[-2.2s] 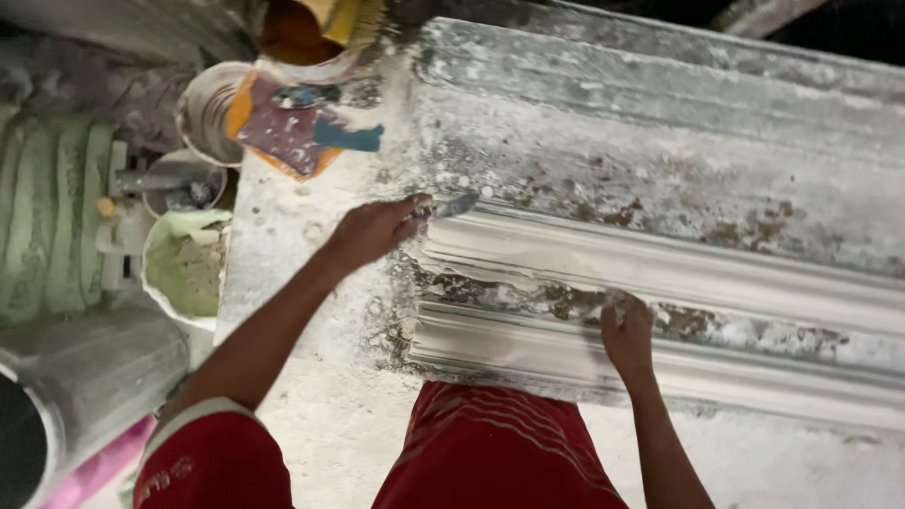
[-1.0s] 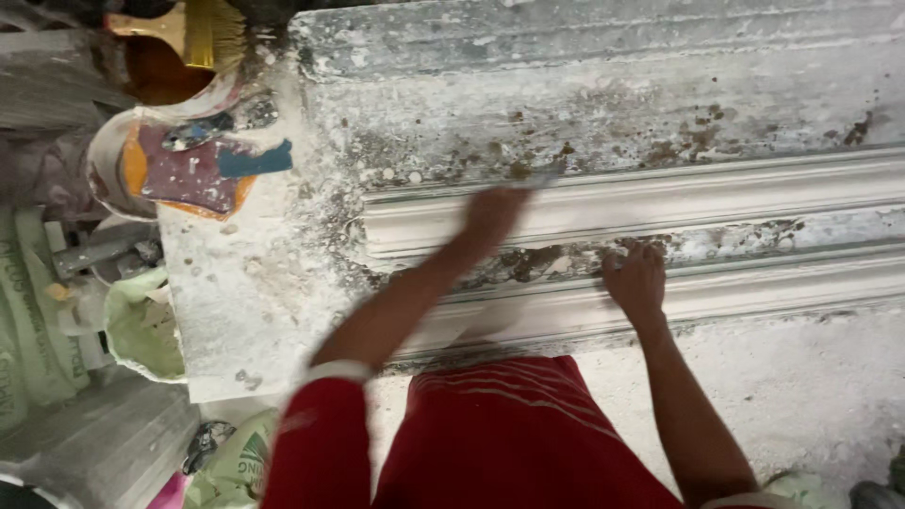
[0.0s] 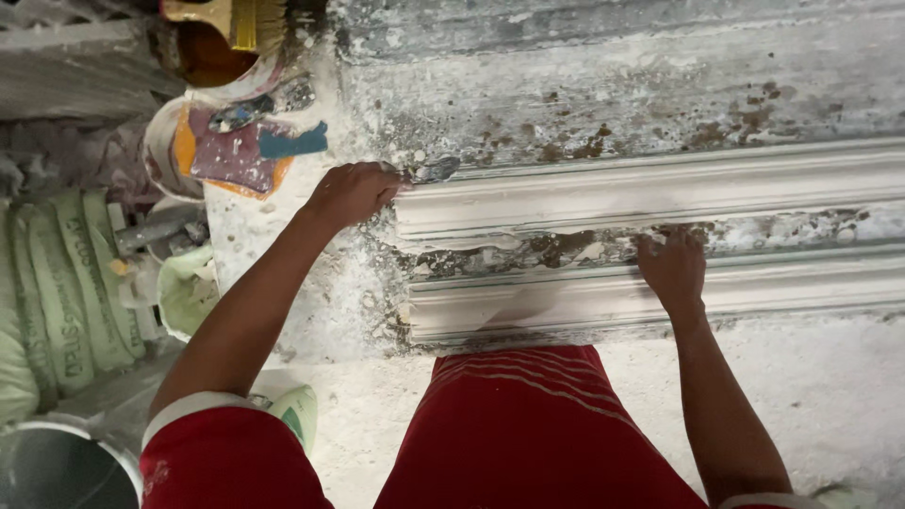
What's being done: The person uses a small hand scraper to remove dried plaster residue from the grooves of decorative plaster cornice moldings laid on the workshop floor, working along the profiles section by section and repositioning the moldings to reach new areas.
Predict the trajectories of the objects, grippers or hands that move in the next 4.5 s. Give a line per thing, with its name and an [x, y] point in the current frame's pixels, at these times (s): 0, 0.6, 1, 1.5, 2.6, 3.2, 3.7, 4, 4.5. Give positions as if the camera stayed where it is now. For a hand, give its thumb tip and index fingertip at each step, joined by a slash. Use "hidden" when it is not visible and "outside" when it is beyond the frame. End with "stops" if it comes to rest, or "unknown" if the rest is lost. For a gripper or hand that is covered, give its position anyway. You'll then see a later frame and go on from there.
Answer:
small metal hand scraper: [421, 175] [501, 170] [510, 189] [480, 186] [518, 165] [529, 157] [566, 158] [596, 152] [619, 157]
left hand: [392, 191]/[405, 187] [482, 182]/[493, 180] [492, 208]/[488, 198] [463, 201]/[471, 184] [510, 172]/[509, 165] [517, 161]/[517, 153] [563, 165]/[563, 154] [583, 155]/[580, 144] [603, 160]/[602, 149]
right hand: [647, 237]/[667, 228] [649, 240]/[667, 230] [646, 247]/[658, 238] [643, 247]/[653, 236] [639, 244]/[648, 230] [686, 243]/[700, 224] [690, 239]/[703, 227] [698, 237]/[713, 230] [703, 242]/[719, 229]

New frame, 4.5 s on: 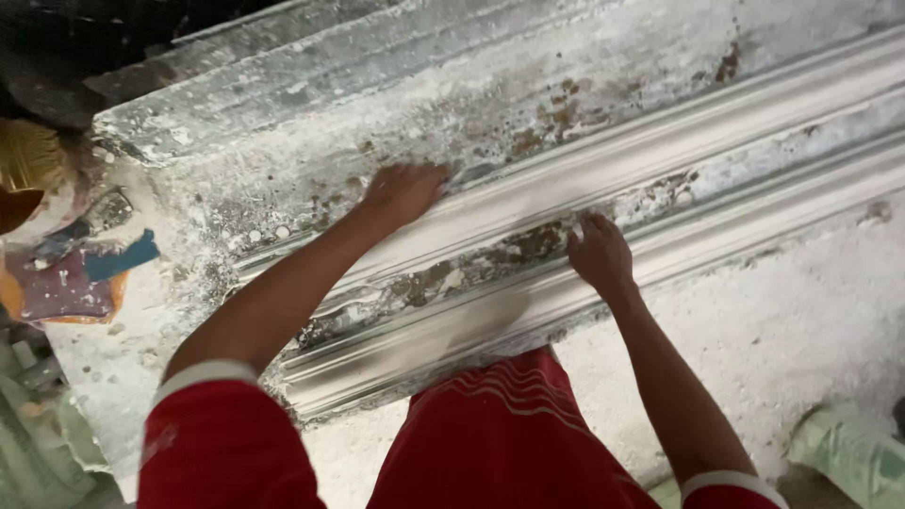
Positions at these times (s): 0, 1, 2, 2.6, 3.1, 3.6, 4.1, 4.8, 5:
small metal hand scraper: [457, 181] [481, 174] [461, 197] [516, 173] [621, 131] [487, 160] [517, 154] [689, 97] [554, 153]
left hand: [442, 188]/[440, 176] [467, 184]/[473, 175] [451, 211]/[456, 189] [489, 190]/[499, 173] [608, 143]/[609, 131] [482, 172]/[477, 157] [507, 165]/[506, 148] [685, 105]/[681, 103] [541, 162]/[552, 146]
right hand: [571, 234]/[584, 216] [574, 241]/[580, 225] [571, 241]/[578, 223] [573, 237]/[575, 219] [587, 233]/[582, 209] [730, 181]/[735, 162] [715, 177]/[726, 158] [732, 173]/[735, 155] [728, 177]/[733, 156]

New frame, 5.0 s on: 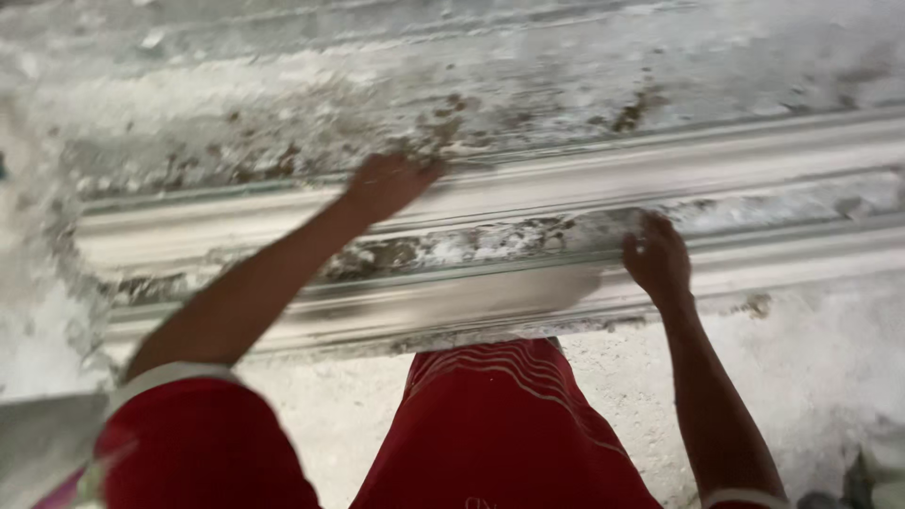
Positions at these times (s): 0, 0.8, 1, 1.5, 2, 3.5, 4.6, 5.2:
small metal hand scraper: [445, 168] [590, 154] [497, 164] [640, 124] [615, 127] [680, 133] [728, 138] [832, 138]
left hand: [428, 174]/[447, 160] [576, 167]/[583, 158] [474, 176]/[496, 157] [629, 113]/[623, 115] [595, 134]/[593, 129] [650, 153]/[684, 132] [690, 149]/[684, 149] [813, 151]/[802, 153]
right hand: [632, 233]/[644, 212] [635, 232]/[646, 211] [670, 234]/[676, 215] [766, 210]/[776, 196] [744, 212]/[764, 195] [754, 209]/[756, 206] [759, 211]/[766, 203] [762, 221]/[764, 210]

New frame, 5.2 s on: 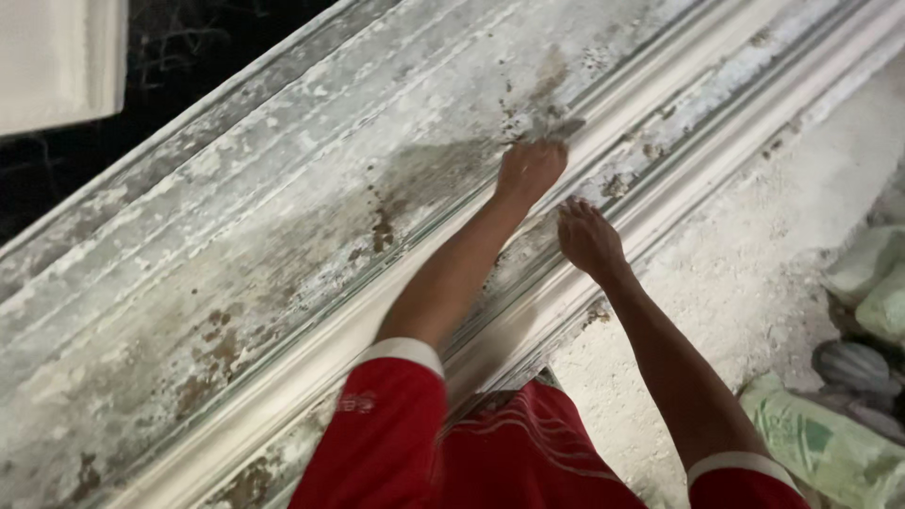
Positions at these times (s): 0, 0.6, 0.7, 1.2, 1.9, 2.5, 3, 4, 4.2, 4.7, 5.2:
small metal hand scraper: [557, 137] [429, 216] [484, 170] [533, 140] [605, 96] [554, 132] [552, 131] [672, 19] [617, 62] [695, 4] [670, 35]
left hand: [551, 155]/[547, 158] [423, 231]/[418, 215] [482, 180]/[477, 170] [517, 162]/[518, 152] [603, 112]/[591, 126] [540, 155]/[546, 133] [546, 148]/[529, 138] [672, 30]/[656, 41] [614, 68]/[604, 61] [683, 20]/outside [672, 58]/[658, 55]
right hand: [562, 220]/[561, 207] [547, 230]/[548, 211] [546, 236]/[546, 214] [652, 168]/[645, 157] [665, 128]/[663, 114] [662, 130]/[658, 120] [695, 122]/[686, 115] [741, 58]/[742, 39] [740, 61]/[739, 45] [747, 55]/[746, 38] [748, 48]/[748, 26]

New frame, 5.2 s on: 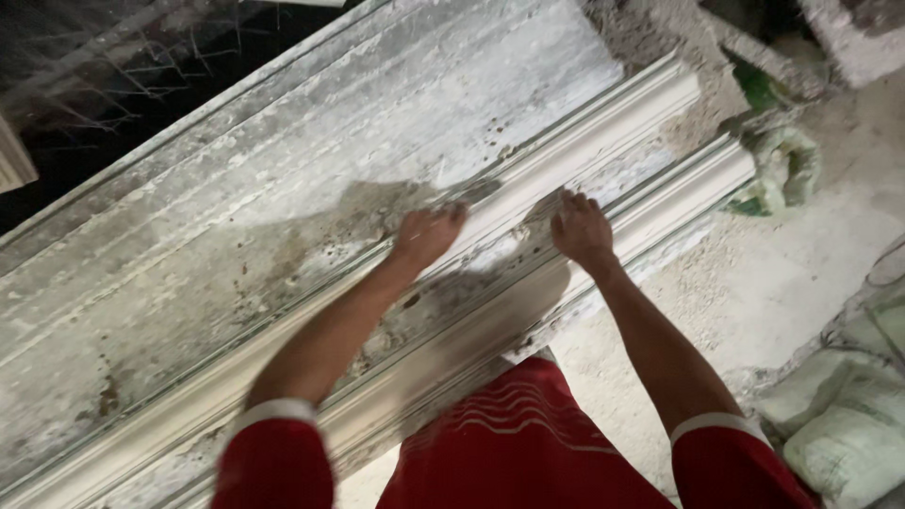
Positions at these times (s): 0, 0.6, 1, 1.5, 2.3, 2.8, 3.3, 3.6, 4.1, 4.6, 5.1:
small metal hand scraper: [468, 198] [530, 159] [536, 158] [541, 150] [571, 136] [662, 87] [545, 141] [679, 43] [563, 68] [545, 76] [536, 120]
left hand: [465, 222]/[460, 213] [515, 179]/[521, 159] [514, 174]/[531, 151] [530, 157]/[528, 153] [556, 155]/[562, 134] [646, 96]/[655, 77] [534, 157]/[538, 137] [682, 40]/[674, 45] [540, 76]/[557, 67] [540, 87]/[537, 89] [523, 135]/[514, 108]
right hand: [555, 213]/[563, 188] [570, 230]/[571, 204] [613, 192]/[628, 161] [614, 188]/[626, 162] [606, 196]/[614, 165] [614, 197]/[618, 172] [608, 192]/[612, 170] [610, 197]/[615, 174] [607, 203]/[611, 172] [619, 203]/[621, 174] [623, 186]/[622, 161]

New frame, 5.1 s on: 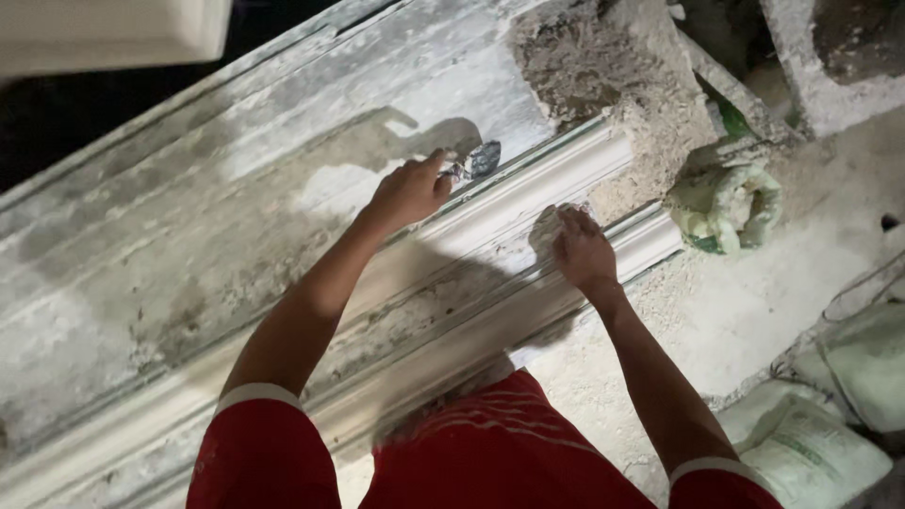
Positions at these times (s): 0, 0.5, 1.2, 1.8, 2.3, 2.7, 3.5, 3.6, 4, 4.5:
small metal hand scraper: [465, 165] [355, 240] outside outside outside outside outside outside outside outside
left hand: [449, 181]/[443, 150] [348, 267]/[334, 242] outside outside outside outside outside outside outside outside
right hand: [558, 234]/[560, 208] [545, 225]/[554, 199] [219, 458]/[218, 439] outside outside outside outside outside outside outside

